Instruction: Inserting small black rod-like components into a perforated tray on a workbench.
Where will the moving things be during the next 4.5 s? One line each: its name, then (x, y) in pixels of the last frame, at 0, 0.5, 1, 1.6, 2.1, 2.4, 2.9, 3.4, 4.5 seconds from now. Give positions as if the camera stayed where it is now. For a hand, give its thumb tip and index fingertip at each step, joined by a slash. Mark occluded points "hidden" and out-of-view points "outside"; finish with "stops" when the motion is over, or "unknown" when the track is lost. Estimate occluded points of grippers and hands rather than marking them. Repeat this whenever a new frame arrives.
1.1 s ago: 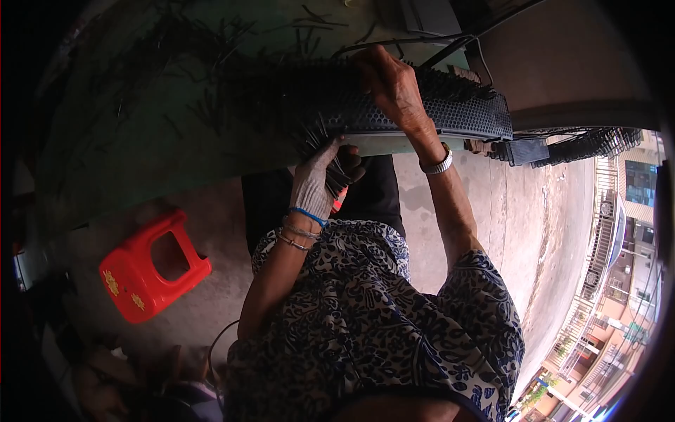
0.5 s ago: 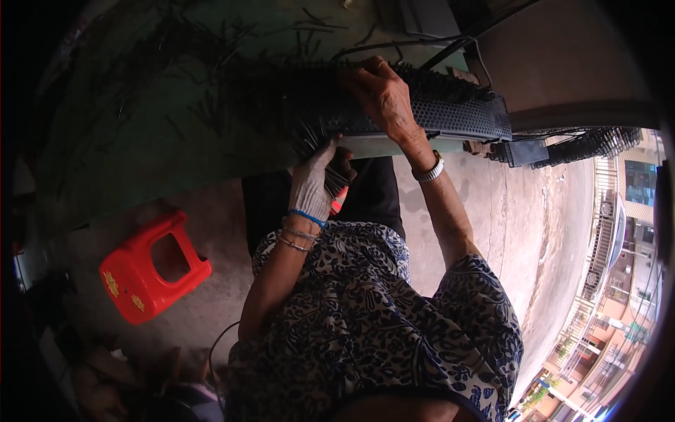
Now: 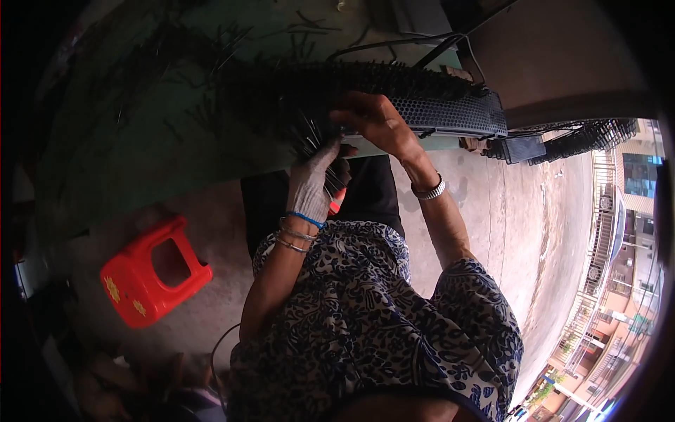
right hand: (339, 114)/(334, 103) (377, 74)/(377, 70) (347, 112)/(345, 101) (376, 79)/(380, 78) (355, 106)/(355, 96) (373, 103)/(373, 101) (364, 92)/(367, 86) (363, 116)/(360, 110) (348, 126)/(344, 120)

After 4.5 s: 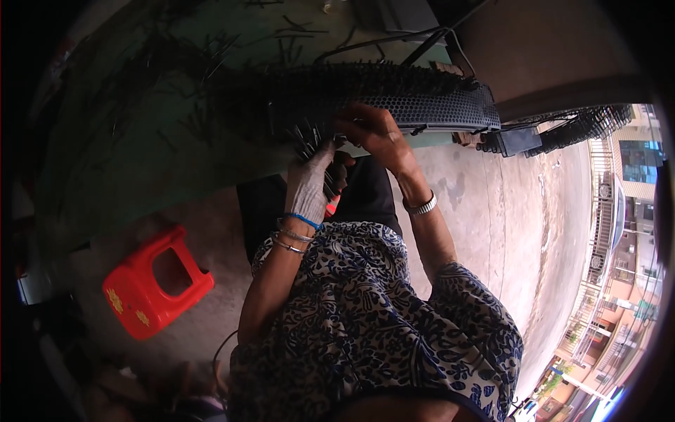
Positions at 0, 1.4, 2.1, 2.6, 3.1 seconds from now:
right hand: (339, 127)/(334, 121) (361, 84)/(363, 80) (352, 92)/(357, 86) (351, 90)/(356, 85) (350, 106)/(350, 94)

